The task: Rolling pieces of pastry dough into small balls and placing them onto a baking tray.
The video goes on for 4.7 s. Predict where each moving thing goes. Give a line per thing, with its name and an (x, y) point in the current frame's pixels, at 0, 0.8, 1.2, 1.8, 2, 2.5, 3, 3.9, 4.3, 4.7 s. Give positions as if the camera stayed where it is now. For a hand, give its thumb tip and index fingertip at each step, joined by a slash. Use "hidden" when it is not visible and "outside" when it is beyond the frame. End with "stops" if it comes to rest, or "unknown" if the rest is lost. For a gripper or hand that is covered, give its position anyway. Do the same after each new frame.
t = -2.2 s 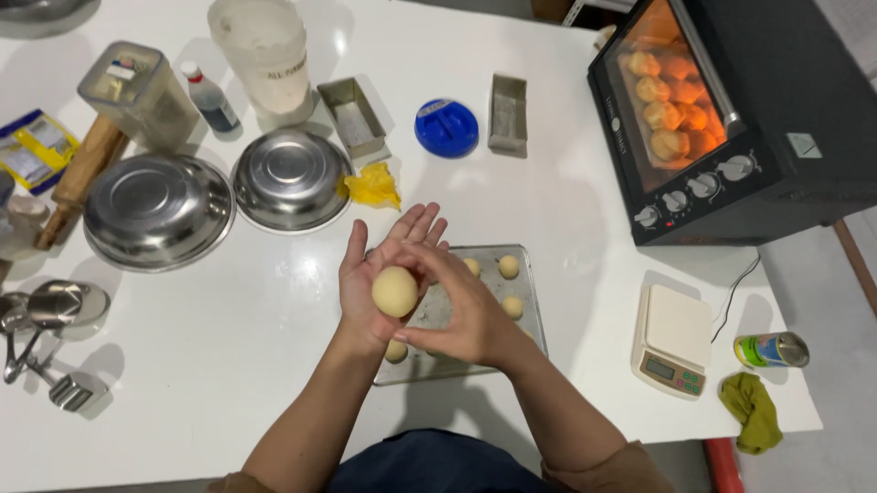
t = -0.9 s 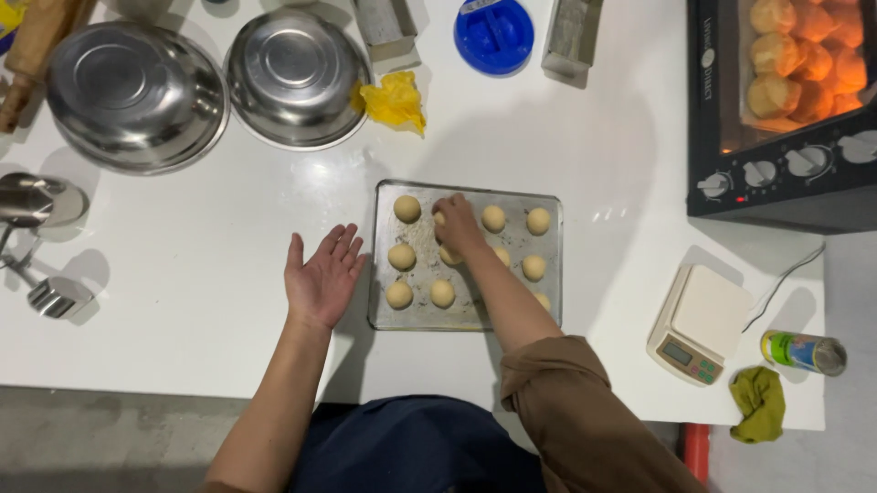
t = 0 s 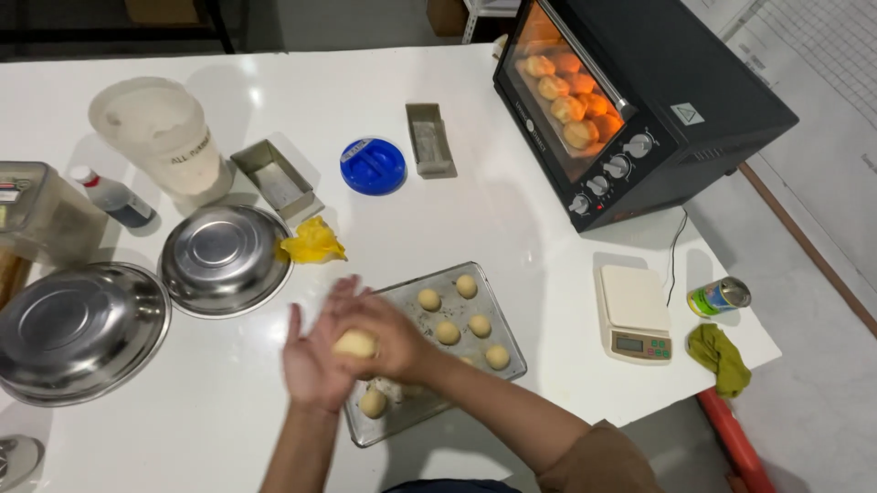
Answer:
pale dough ball: (355, 345) (342, 343) (335, 366) (321, 389) (337, 364) (379, 307) (392, 308) stops
pale dough ball: (429, 299) (429, 299) (429, 299) (429, 299) (429, 299) (429, 299) (423, 296) (361, 348) (347, 357) (353, 371)
left hand: (294, 301)/(340, 275) (290, 306)/(344, 273) (287, 315)/(354, 277) (289, 324)/(357, 294) (282, 333)/(333, 306) (249, 371)/(295, 345) (280, 348)/(322, 331) (308, 312)/(356, 287) (282, 313)/(329, 278) (289, 314)/(344, 279)
right hand: (334, 362)/(332, 336) (315, 357)/(321, 317) (318, 366)/(325, 323) (344, 408)/(302, 339) (358, 375)/(329, 325) (383, 321)/(373, 293) (418, 301)/(417, 286) (335, 368)/(334, 340) (320, 374)/(319, 349) (330, 391)/(330, 369)

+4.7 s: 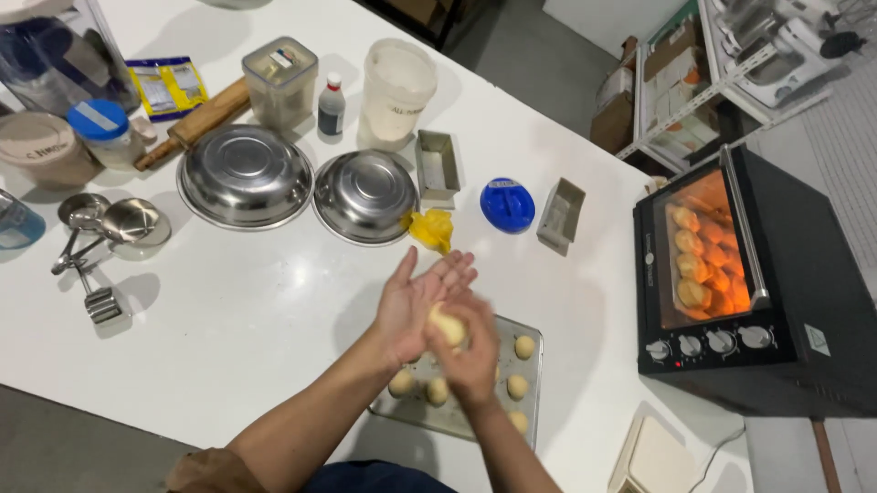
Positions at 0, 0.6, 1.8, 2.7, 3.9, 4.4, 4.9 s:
pale dough ball: (447, 326) (440, 310) (422, 325) (493, 330) stops
pale dough ball: (523, 346) (523, 346) (523, 346) (514, 324) (427, 334) (447, 306) (440, 307)
left hand: (417, 254)/(468, 260) (426, 259)/(471, 265) (397, 258)/(441, 262) (354, 280)/(396, 284) (400, 267)/(444, 274) (419, 268)/(463, 280) (450, 270)/(489, 296)
right hand: (424, 327)/(438, 310) (412, 311)/(432, 285) (409, 334)/(417, 298) (499, 320)/(508, 305) (414, 333)/(422, 318) (410, 298)/(433, 277) (399, 298)/(431, 274)

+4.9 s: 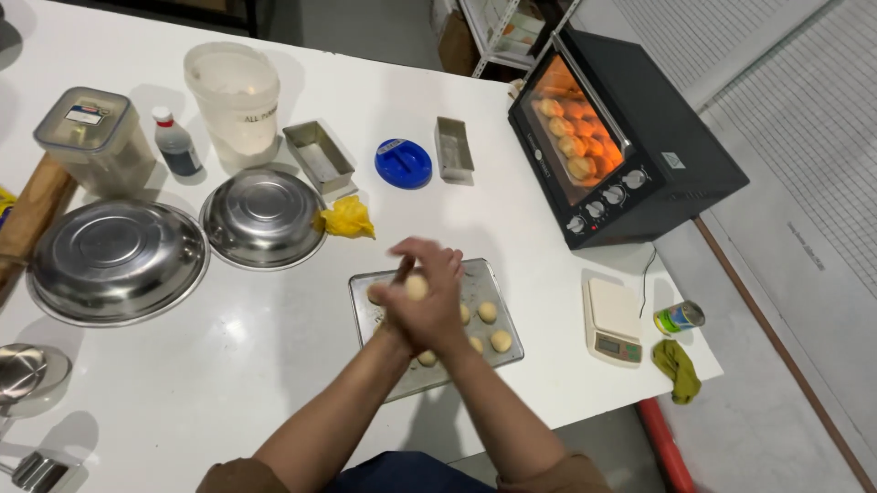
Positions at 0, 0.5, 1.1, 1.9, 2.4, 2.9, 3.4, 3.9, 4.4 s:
pale dough ball: (415, 286) (391, 307) (396, 302) (422, 302) (465, 287) (486, 268) (470, 273) (476, 278) (476, 278)
pale dough ball: (486, 312) (486, 312) (486, 312) (486, 312) (486, 312) (486, 312) (486, 312) (489, 305) (462, 285)
left hand: (403, 251)/(444, 254) (392, 235)/(445, 232) (332, 224)/(413, 216) (392, 236)/(453, 237) (415, 243)/(467, 233) (377, 273)/(406, 265) (364, 292)/(390, 284) (394, 284)/(417, 284) (416, 270)/(442, 260)
right hand: (378, 299)/(395, 263) (359, 314)/(375, 284) (372, 303)/(387, 280) (399, 315)/(415, 276) (466, 309)/(464, 256) (488, 270)/(477, 253) (468, 282)/(470, 259) (478, 319)/(478, 306) (446, 295)/(443, 268)

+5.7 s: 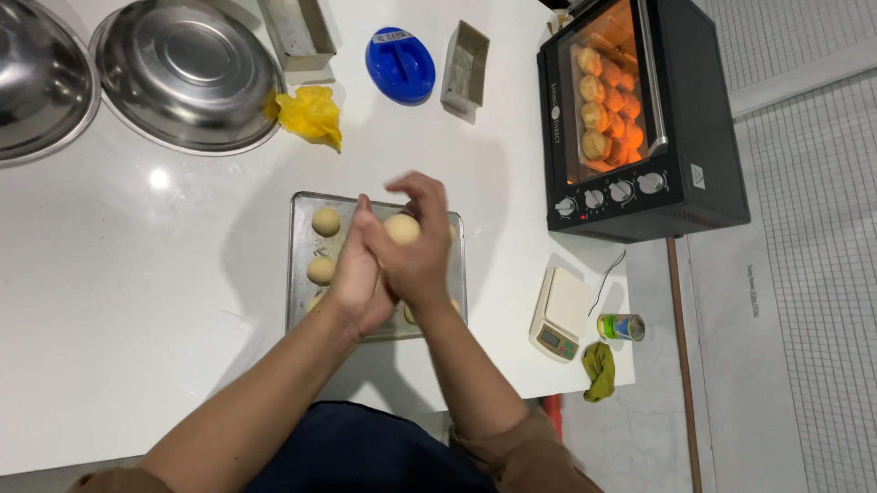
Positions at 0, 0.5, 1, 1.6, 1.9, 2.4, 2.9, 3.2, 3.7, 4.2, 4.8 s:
pale dough ball: (400, 230) (352, 245) (366, 284) (379, 277) (386, 278) (441, 272) stops
pale dough ball: (416, 272) (416, 272) (416, 272) (416, 272) (416, 272) (416, 272) (416, 272) (411, 263) (396, 260) (396, 257) (315, 297)
left hand: (338, 190)/(405, 196) (331, 190)/(375, 190) (346, 178)/(420, 194) (337, 184)/(414, 195) (352, 194)/(423, 207) (288, 216)/(332, 224) (294, 225)/(332, 233) (312, 222)/(348, 232) (347, 209)/(387, 202) (362, 222)/(396, 216) (314, 201)/(389, 201)
right hand: (359, 227)/(383, 199) (318, 247)/(338, 218) (333, 291)/(358, 257) (368, 329)/(397, 250) (386, 320)/(404, 241) (434, 283)/(446, 255) (432, 270)/(453, 242) (399, 272)/(403, 250) (371, 263)/(381, 236) (357, 262)/(375, 237) (275, 309)/(294, 262)

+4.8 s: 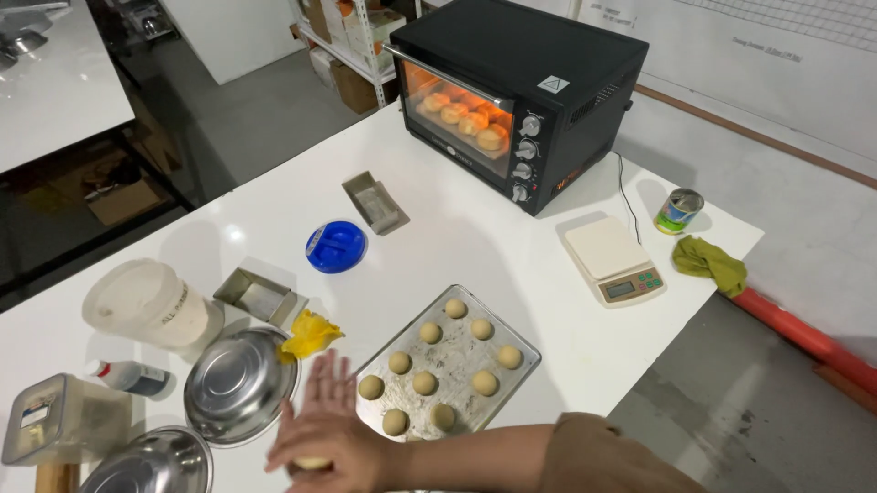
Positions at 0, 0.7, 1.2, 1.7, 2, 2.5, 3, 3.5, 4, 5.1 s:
pale dough ball: (311, 463) (327, 400) (329, 399) (335, 405) (353, 406) (444, 343) (450, 360) stops
pale dough ball: (484, 382) (484, 382) (484, 382) (484, 382) (484, 382) (484, 382) (484, 382) (402, 400) (348, 416) (345, 394)
left hand: (278, 404)/(322, 358) (300, 389)/(331, 354) (300, 363)/(329, 326) (266, 367)/(321, 316) (284, 375)/(324, 327) (293, 410)/(328, 383) (302, 427)/(337, 402) (329, 403)/(361, 381) (308, 387)/(344, 357) (289, 383)/(334, 349)
right hand: outside/(284, 455) (302, 436)/(303, 397) (298, 432)/(299, 396) (335, 445)/(312, 377) (353, 441)/(326, 396) (441, 361)/(433, 334) (459, 360)/(457, 339) (401, 424)/(398, 395) (328, 432)/(331, 412) (322, 419)/(322, 393)

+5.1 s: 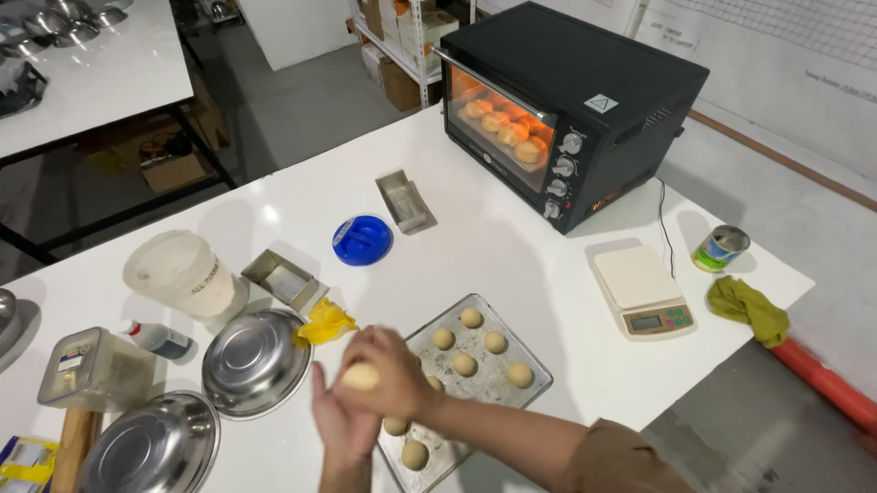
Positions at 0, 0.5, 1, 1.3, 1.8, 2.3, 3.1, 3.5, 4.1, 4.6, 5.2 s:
pale dough ball: (360, 377) (358, 358) (350, 373) (351, 405) (347, 383) (370, 422) (367, 378) (352, 378) (452, 373) (483, 391) (485, 396)
left hand: (309, 362)/(355, 335) (311, 358)/(355, 326) (307, 340)/(362, 302) (290, 339)/(349, 301) (301, 346)/(348, 306) (309, 348)/(360, 311) (328, 354)/(371, 320) (300, 354)/(353, 312) (314, 382)/(357, 355) (343, 402)/(380, 382) (358, 402)/(391, 386)
right hand: (337, 398)/(339, 374) (326, 392)/(333, 361) (318, 396)/(321, 354) (337, 433)/(320, 385) (341, 416)/(315, 364) (347, 436)/(342, 423) (340, 389)/(341, 367) (351, 404)/(338, 348) (453, 375)/(439, 366) (479, 400)/(477, 376) (504, 375)/(509, 355)

